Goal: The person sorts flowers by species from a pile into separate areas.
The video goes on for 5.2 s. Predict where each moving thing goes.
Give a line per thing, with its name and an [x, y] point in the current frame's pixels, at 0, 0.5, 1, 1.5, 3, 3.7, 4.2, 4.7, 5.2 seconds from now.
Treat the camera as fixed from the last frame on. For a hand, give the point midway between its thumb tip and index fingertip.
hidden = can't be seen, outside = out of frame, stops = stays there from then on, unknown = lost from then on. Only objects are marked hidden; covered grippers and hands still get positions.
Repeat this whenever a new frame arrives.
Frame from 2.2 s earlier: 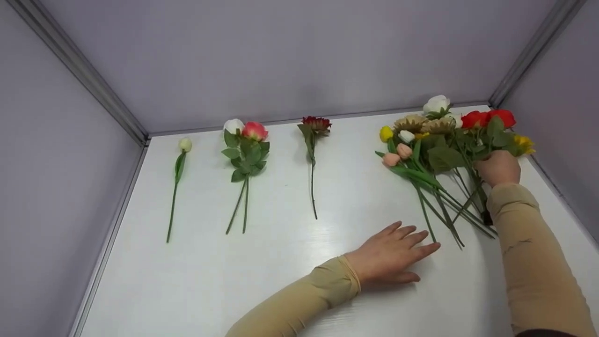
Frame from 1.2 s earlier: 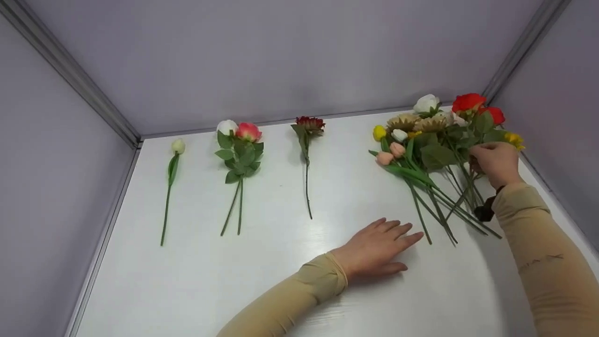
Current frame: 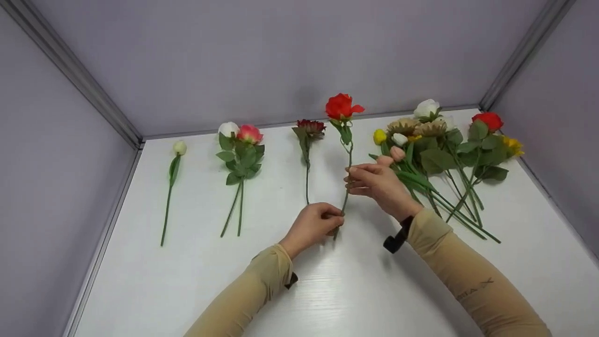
red rose with short leaves: [348, 148] [332, 155] [306, 162] [236, 152] [239, 159] stops
left hand: [345, 216] [335, 213] [308, 208] [235, 192] [240, 172] [360, 211] [408, 243] [413, 260] unknown
right hand: [348, 170] [332, 176] [309, 180] [291, 195] [310, 185] [448, 138] [464, 159] [444, 171] [449, 169]

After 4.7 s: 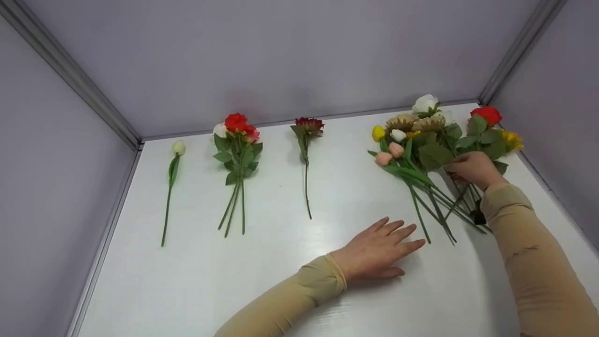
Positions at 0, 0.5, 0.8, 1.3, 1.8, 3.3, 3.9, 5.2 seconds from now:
beige sunflower: [437, 154] [441, 152] [450, 147] [430, 128] [357, 147] [316, 148] [312, 156] [312, 157]
right hand: [443, 167] [448, 164] [456, 158] [432, 142] [358, 162] [339, 168] [342, 171] [472, 139]

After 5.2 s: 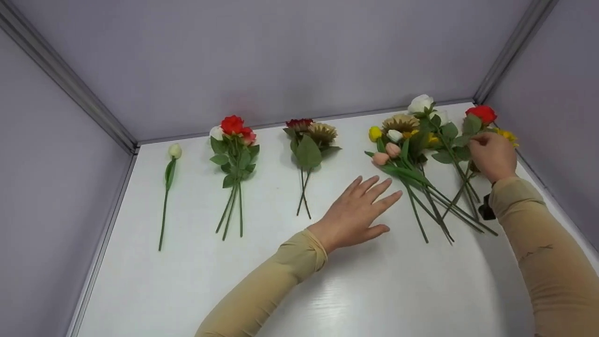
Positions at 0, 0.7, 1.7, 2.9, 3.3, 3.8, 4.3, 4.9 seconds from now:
red rose with long leaves: [474, 140] [475, 147] [485, 123] [350, 137] [332, 150] [330, 162] [301, 167] [204, 165]
right hand: [468, 139] [468, 160] [471, 150] [345, 164] [331, 168] [331, 167] [302, 177] [289, 188]

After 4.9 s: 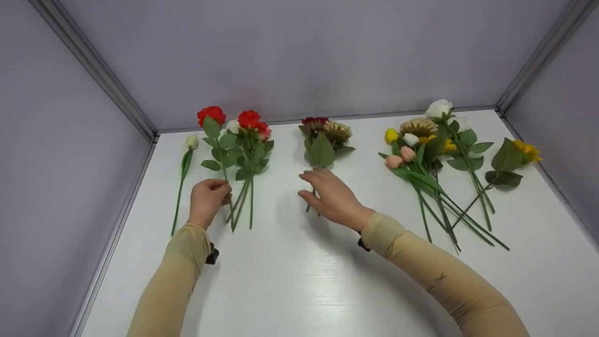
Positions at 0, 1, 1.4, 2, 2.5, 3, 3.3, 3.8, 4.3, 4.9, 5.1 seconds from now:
red rose with long leaves: [220, 156] [228, 165] stops
white rose: [462, 147] [462, 147] [462, 147] [462, 147] [462, 147] [462, 147] [463, 148] [464, 146] [457, 136] [352, 155] [334, 157]
left hand: [231, 183] [238, 188] [239, 168] [338, 189] [392, 217] [419, 247] unknown
right hand: [301, 184] [300, 198] [317, 186] [414, 146] [473, 151] [479, 176] [475, 179] [481, 175] [458, 175] [361, 202] [343, 207]

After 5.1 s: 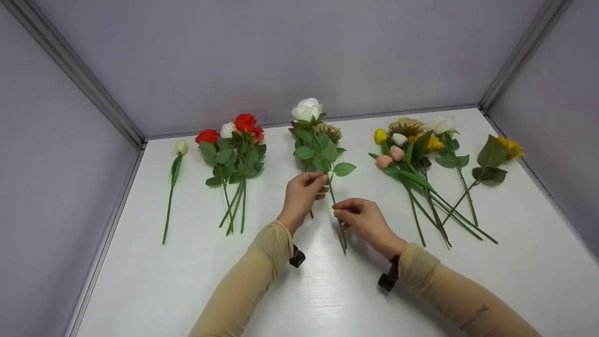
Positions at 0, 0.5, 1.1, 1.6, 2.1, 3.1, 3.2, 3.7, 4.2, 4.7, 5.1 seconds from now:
white rose: [325, 159] [314, 164] [303, 167] [225, 158] [233, 169] stops
left hand: [328, 174] [319, 179] [307, 187] [239, 176] [239, 183] [300, 176] [315, 182] [384, 220] [411, 249] unknown
right hand: [335, 208] [321, 215] [313, 216] [286, 201] unknown

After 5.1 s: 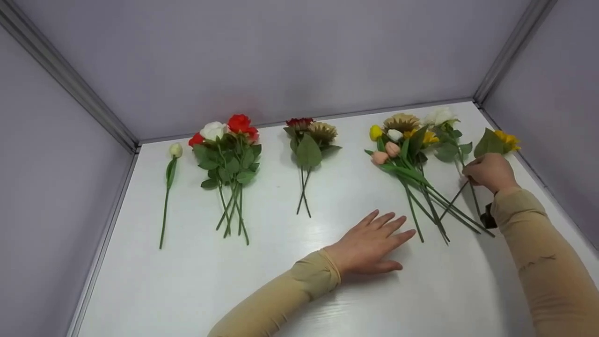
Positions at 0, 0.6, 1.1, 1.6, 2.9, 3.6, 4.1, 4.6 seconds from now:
large cream-white rose: [456, 152] [424, 131] [330, 153] [320, 160] [232, 152] [226, 163] stops
left hand: [407, 247] [368, 194] [334, 168] [326, 172] [243, 169] [231, 177] [226, 172] [261, 159]
right hand: [462, 173] [426, 159] [341, 185] [330, 195] [298, 206] [286, 211] [292, 209] [357, 168]

